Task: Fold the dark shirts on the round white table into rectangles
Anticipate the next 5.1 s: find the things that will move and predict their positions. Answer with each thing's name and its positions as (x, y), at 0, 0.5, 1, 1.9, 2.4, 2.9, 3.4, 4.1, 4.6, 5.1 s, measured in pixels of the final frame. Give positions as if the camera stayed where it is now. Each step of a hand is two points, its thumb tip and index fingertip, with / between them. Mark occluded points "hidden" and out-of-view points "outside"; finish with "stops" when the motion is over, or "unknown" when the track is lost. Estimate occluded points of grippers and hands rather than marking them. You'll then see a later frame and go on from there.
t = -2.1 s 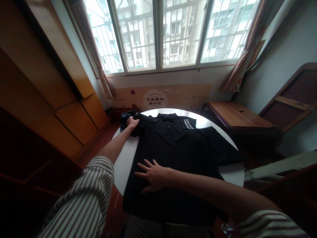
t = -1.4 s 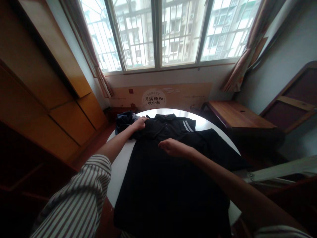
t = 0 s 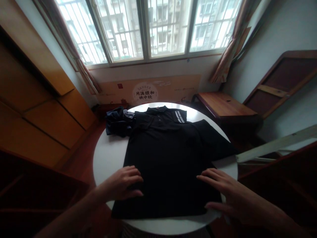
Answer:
black polo shirt with white stripes: (165, 159) (167, 161) (167, 166) (167, 169) (169, 179) (167, 131) (165, 131) (163, 127) (159, 174) (160, 170)
left hand: (141, 190)/(144, 181) (117, 205)/(129, 203) (100, 206)/(106, 211) (99, 224)/(108, 212) (61, 236)/(70, 232) unknown
right hand: (208, 198)/(197, 177) (228, 210)/(211, 194) (251, 219)/(232, 216) (257, 219)/(236, 212) unknown

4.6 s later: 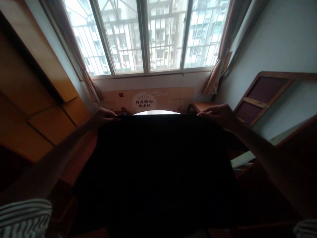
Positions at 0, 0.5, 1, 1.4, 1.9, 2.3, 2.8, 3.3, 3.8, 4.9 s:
left hand: (121, 121)/(117, 122) (125, 140)/(124, 140) (128, 145)/(124, 146) (120, 146)/(120, 142) (118, 144)/(122, 141) (118, 141)/(119, 140) (124, 160)/(120, 160) (123, 165)/(123, 169) (118, 165)/(115, 171) (120, 143)/(121, 142)
right hand: (197, 115)/(199, 118) (187, 139)/(186, 139) (176, 145)/(182, 147) (184, 139)/(184, 140) (180, 133)/(179, 134) (182, 131)/(182, 131) (187, 158)/(191, 158) unknown

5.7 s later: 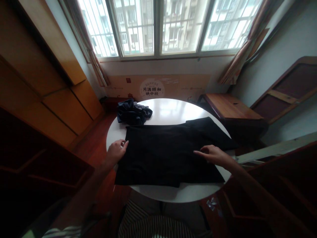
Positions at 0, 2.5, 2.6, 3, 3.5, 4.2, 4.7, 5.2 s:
black polo shirt with white stripes: (163, 155) (170, 158) (171, 155) (170, 159) (171, 158) (171, 157) (169, 158) (169, 158)
left hand: (128, 141)/(126, 142) (199, 209)/(211, 191) (189, 185)/(199, 177) (155, 131)/(154, 128) (152, 126)/(150, 128) (153, 127)/(153, 125) (154, 184)/(157, 172) (152, 179)/(159, 170)

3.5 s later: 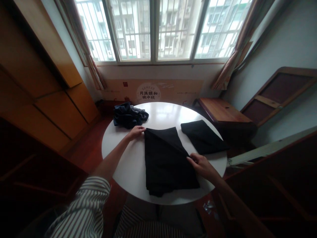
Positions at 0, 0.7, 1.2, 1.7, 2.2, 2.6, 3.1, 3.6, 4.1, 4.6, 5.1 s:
left hand: (148, 129)/(146, 131) (150, 130)/(149, 128) (150, 186)/(153, 174) (147, 182)/(155, 172) (151, 198)/(151, 199) (173, 190)/(167, 180) (177, 193)/(173, 193) (189, 184)/(185, 181) (191, 198)/(184, 197) (149, 132)/(144, 133) (150, 124)/(150, 125)
right hand: (186, 157)/(191, 164) (174, 126)/(175, 126) (147, 132)/(147, 130) (146, 130)/(146, 131) (148, 129)/(148, 131) (165, 129)/(165, 128) (174, 125)/(173, 126) (166, 132)/(167, 129) (163, 129)/(162, 131) (168, 133)/(174, 131) (171, 135)/(171, 128)

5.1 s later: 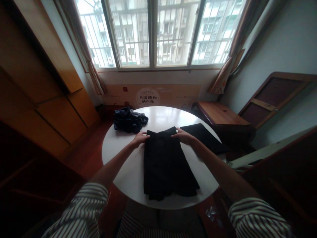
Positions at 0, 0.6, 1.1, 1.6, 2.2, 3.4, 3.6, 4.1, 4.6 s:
black polo shirt with white stripes: (166, 163) (162, 120) (161, 153) (163, 157) (163, 155) (164, 157) (163, 157) (162, 156) (163, 154)
left hand: (150, 127)/(149, 128) (142, 134)/(144, 129) (141, 151)/(146, 152) (151, 129)/(150, 128) (149, 125)/(149, 126) (151, 125)/(150, 126) (150, 125)/(151, 124) (153, 125)/(153, 123) (186, 182)/(178, 173)
right hand: (170, 138)/(171, 131) (184, 135)/(177, 129) (181, 181)/(168, 173) (170, 133)/(173, 131) (174, 127)/(173, 127) (161, 133)/(161, 129) (155, 151)/(154, 141) (181, 164)/(175, 162) (170, 134)/(173, 134)

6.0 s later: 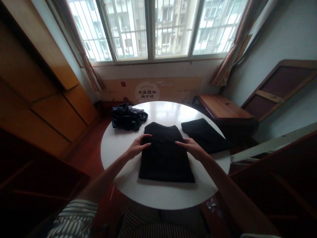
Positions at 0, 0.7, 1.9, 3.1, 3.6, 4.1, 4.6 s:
black polo shirt with white stripes: (164, 152) (165, 144) (162, 120) (163, 153) (160, 153) (162, 151) (163, 152)
left hand: (151, 144)/(152, 136) (151, 135)/(145, 129) (148, 135)/(154, 132) (152, 141)/(152, 143) (137, 150)/(151, 149) (146, 158)/(151, 153) (147, 140)/(144, 138)
right hand: (175, 143)/(176, 144) (174, 141)/(179, 130) (186, 128)/(179, 123) (175, 137)/(175, 137) (175, 163)/(169, 152) (183, 152)/(175, 148) (177, 137)/(179, 133)

